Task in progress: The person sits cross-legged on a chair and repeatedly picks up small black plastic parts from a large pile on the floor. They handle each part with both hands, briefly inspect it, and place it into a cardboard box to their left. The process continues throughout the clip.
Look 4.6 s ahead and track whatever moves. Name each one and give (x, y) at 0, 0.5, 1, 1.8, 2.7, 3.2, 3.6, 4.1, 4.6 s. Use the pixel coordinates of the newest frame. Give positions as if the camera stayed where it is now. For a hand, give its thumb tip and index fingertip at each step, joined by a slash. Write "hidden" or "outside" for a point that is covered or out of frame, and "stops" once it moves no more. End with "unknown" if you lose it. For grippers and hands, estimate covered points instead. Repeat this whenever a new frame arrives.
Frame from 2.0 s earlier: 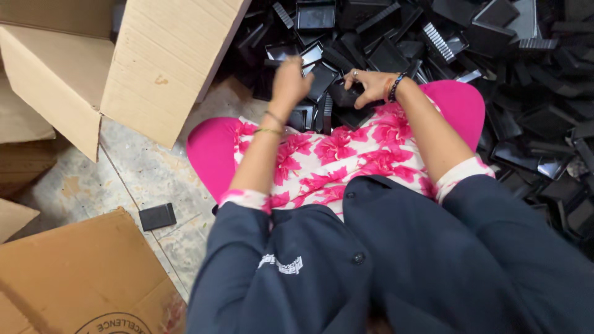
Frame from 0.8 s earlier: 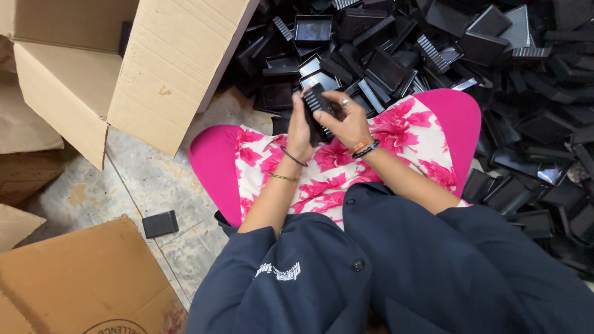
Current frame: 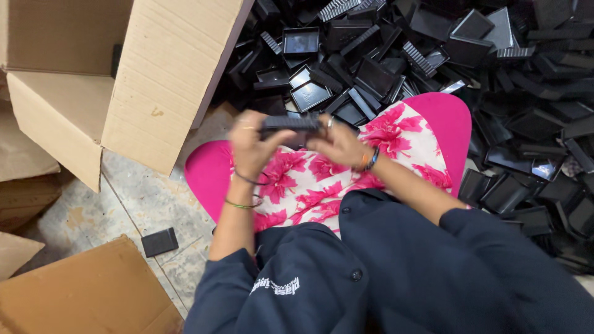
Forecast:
black plastic tray: (311, 96) (311, 96) (327, 96) (307, 122) (307, 129) (304, 130) (307, 136) (309, 139) (303, 137)
black ribbed plastic lid: (375, 77) (370, 72) (360, 123) (319, 117) (315, 123) (320, 117) (313, 127) (316, 131) (307, 133)
left hand: (285, 129)/(264, 122) (285, 88)/(277, 77) (351, 107)/(333, 94) (288, 103)/(295, 94) (289, 108)/(308, 103) (277, 102)/(303, 97) (284, 104)/(307, 100) (287, 108)/(312, 106) (278, 106)/(302, 109)
right hand: (314, 140)/(315, 124) (369, 75)/(375, 60) (362, 138)/(367, 113) (316, 134)/(323, 108) (316, 142)/(318, 119) (320, 132)/(322, 108) (316, 143)/(318, 120) (318, 147)/(320, 123) (306, 156)/(313, 123)

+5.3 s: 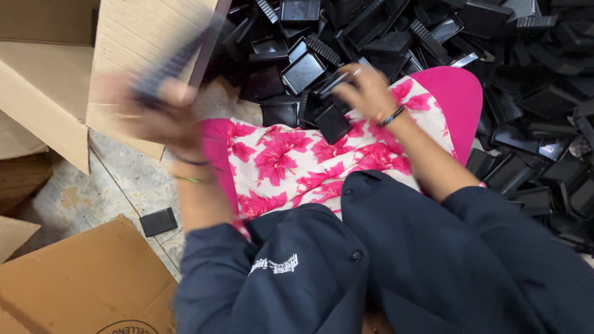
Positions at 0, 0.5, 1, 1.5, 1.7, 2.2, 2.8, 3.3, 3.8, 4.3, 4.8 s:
black plastic tray: (280, 113) (291, 108) (312, 83) (296, 95) (303, 99) (297, 98) (307, 87) (321, 103) hidden hidden hidden
black ribbed plastic lid: hidden (367, 68) (347, 67) (318, 80) (311, 90) (300, 93) (309, 82) (322, 98) hidden hidden hidden
black ribbed plastic lid: (332, 123) (332, 123) (332, 123) (332, 123) (332, 123) (332, 123) (332, 123) (332, 123) (332, 123) (327, 116) (359, 107)
left hand: (173, 70)/(131, 72) (297, 119)/(285, 76) (323, 98)/(309, 66) (261, 73)/(291, 59) (275, 75)/(301, 63) (291, 82)/(297, 69) (317, 106)/(310, 94) (322, 118)/(316, 103) (309, 111)/(290, 82) outside (336, 284)/(380, 276)
right hand: (341, 89)/(344, 74) (366, 79)/(376, 70) (342, 92)/(350, 78) (319, 101)/(329, 71) (308, 112)/(312, 82) (322, 97)/(313, 90) (330, 97)/(323, 93) (325, 77)/(320, 74) (332, 102)/(341, 90) (335, 131)/(341, 113) (368, 119)/(374, 107)

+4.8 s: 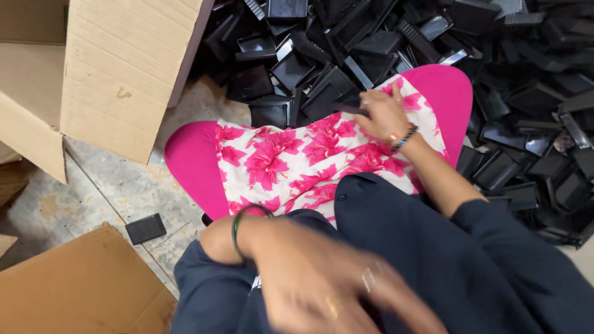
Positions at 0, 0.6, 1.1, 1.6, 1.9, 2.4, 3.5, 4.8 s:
black ribbed plastic lid: (353, 109) (436, 97) (318, 96) (294, 109) (290, 111) (142, 32) hidden hidden
black plastic tray: hidden (347, 66) (292, 114) (295, 106) (286, 109) (140, 37) hidden hidden
black plastic tray: hidden hidden hidden hidden hidden hidden (299, 73) (285, 106)
black ribbed plastic lid: hidden hidden hidden hidden hidden hidden (341, 58) (288, 99)
left hand: (335, 296)/(380, 285) (362, 67)/(347, 71) (278, 92)/(295, 84) (278, 85)/(289, 75) (264, 85)/(293, 88) (161, 43)/(107, 35) (282, 67)/(282, 54) (286, 92)/(279, 70)
right hand: (359, 117)/(365, 105) (415, 120)/(442, 91) (303, 117)/(310, 82) (304, 115)/(307, 87) (298, 135)/(304, 98) (334, 78)/(339, 52) (340, 68)/(343, 49) (302, 111)/(301, 93)

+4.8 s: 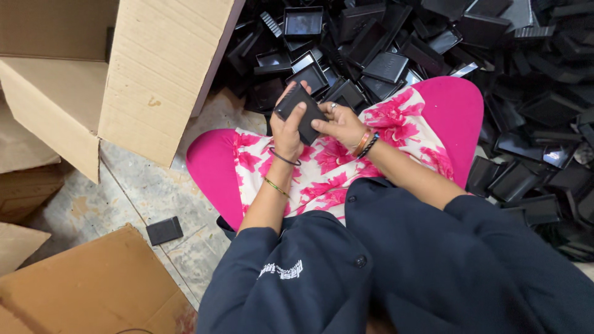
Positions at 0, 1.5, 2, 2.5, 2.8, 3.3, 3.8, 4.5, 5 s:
black plastic tray: hidden (292, 117) (296, 93) (305, 113) (305, 116) (306, 118) hidden hidden hidden
black ribbed plastic lid: hidden (349, 92) (319, 101) (311, 104) (313, 108) (307, 109) hidden hidden hidden
black plastic tray: hidden hidden hidden hidden hidden hidden (291, 117) (294, 100) (297, 112)
black ribbed plastic lid: hidden hidden (389, 76) (389, 76) (389, 76) (389, 76) (385, 74) (377, 67) (314, 94)
left hand: (300, 104)/(294, 83) (296, 130)/(294, 110) (300, 105)/(293, 84) (289, 92)/(301, 78) (287, 93)/(303, 84) (291, 101)/(292, 103) (186, 37)/(143, 16) (304, 107)/(284, 72) (265, 85)/(298, 78)
right hand: (315, 122)/(314, 105) (350, 108)/(359, 82) (314, 122)/(324, 93) (313, 115)/(316, 91) (312, 123)/(316, 99) (320, 126)/(323, 115) (366, 100)/(369, 70) (368, 84)/(384, 55) (315, 110)/(316, 87)

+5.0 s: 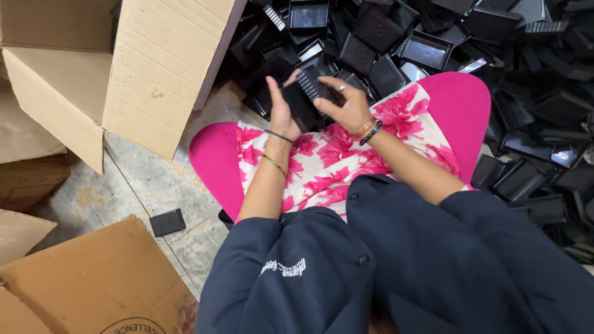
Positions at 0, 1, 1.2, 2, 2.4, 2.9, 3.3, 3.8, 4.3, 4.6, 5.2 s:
black plastic tray: (301, 107) (308, 122) (165, 61) hidden hidden hidden hidden hidden hidden hidden hidden
black ribbed plastic lid: (318, 88) (310, 113) (170, 54) hidden hidden hidden hidden hidden hidden hidden hidden
black plastic tray: hidden hidden hidden (306, 57) (282, 92) (300, 108) (320, 120) (306, 108) (304, 109) (305, 106) hidden
black ribbed plastic lid: hidden hidden hidden hidden hidden hidden (335, 82) (319, 94) (309, 101) (308, 102) hidden
left hand: (269, 79)/(303, 73) (306, 117)/(281, 113) (181, 57)/(118, 57) (310, 67)/(301, 50) (254, 94)/(270, 65) (283, 79)/(296, 80) (313, 86)/(321, 87) (273, 80)/(305, 73) (271, 82)/(303, 73) (305, 95)/(299, 72) outside
right hand: (318, 105)/(321, 81) (326, 131)/(323, 115) (348, 83)/(352, 64) (344, 77)/(353, 47) (355, 58)/(371, 29) (347, 88)/(350, 76) (355, 76)/(362, 68) (320, 107)/(324, 84) (312, 120)/(316, 96) (320, 111)/(319, 93) (359, 62)/(358, 26)

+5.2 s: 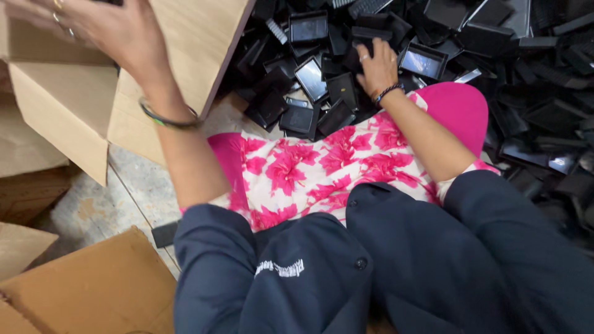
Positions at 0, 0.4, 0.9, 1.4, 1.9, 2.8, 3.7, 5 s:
black tray with yellow spot: (343, 90) (340, 91) (287, 97) (179, 212) (253, 172) (217, 240) hidden hidden
black ribbed plastic lid: (362, 58) (362, 60) (375, 49) (369, 53) (314, 109) (353, 87) (298, 133) hidden
left hand: outside (346, 84)/(324, 76) (275, 83)/(281, 77) (141, 216)/(156, 192) (216, 155)/(245, 132) (225, 211)/(199, 214) (256, 120)/(283, 100) (174, 197)/(146, 225)
right hand: (358, 73)/(356, 39) (360, 76)/(362, 39) (364, 64)/(383, 35) (366, 68)/(373, 42) (327, 124)/(323, 96) (358, 94)/(361, 75) (304, 149)/(299, 121) unknown

